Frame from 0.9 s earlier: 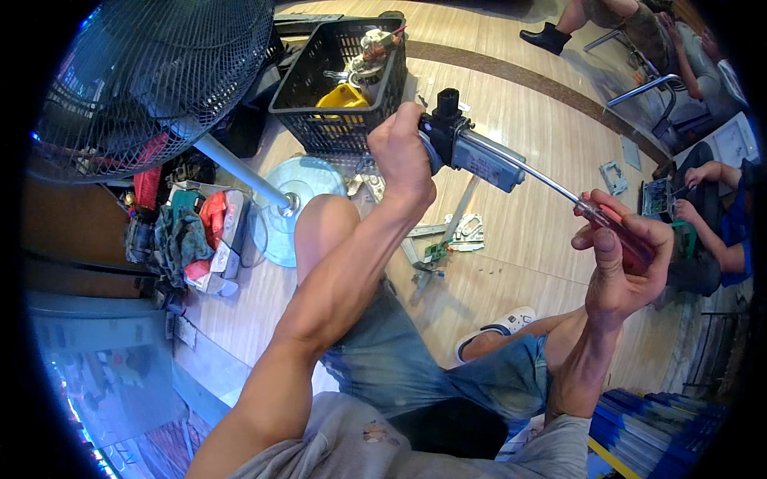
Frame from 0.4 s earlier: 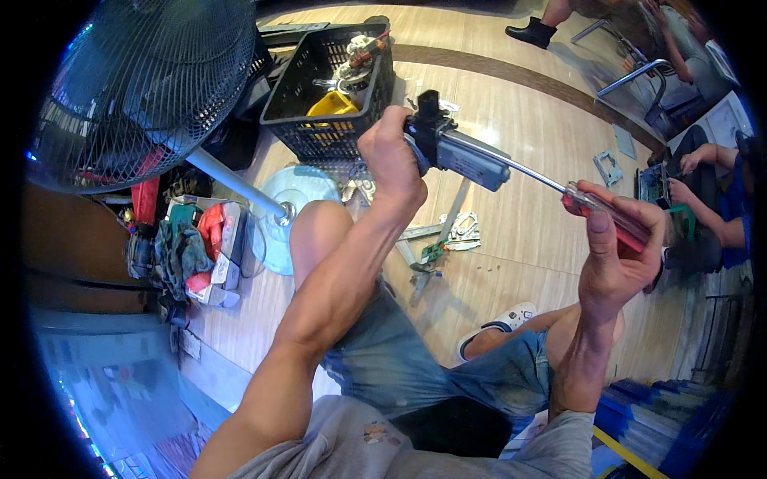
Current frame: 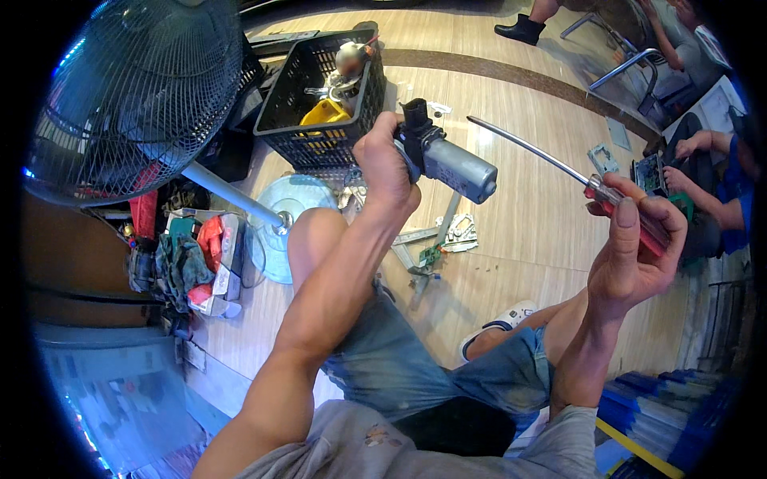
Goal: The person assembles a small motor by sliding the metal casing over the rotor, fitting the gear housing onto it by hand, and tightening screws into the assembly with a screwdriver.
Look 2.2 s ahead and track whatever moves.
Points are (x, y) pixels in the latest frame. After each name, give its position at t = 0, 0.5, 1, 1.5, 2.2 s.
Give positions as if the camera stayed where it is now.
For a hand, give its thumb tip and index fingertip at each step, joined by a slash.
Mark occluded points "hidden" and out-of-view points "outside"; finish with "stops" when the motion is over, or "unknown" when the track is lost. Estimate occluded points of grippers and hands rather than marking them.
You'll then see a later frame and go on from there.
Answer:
red-handled screwdriver: (574, 175) (550, 187) stops
right hand: (622, 207)/(644, 198) (598, 220)/(626, 206) (608, 229)/(629, 209) (603, 224)/(629, 210) (599, 228)/(624, 212)

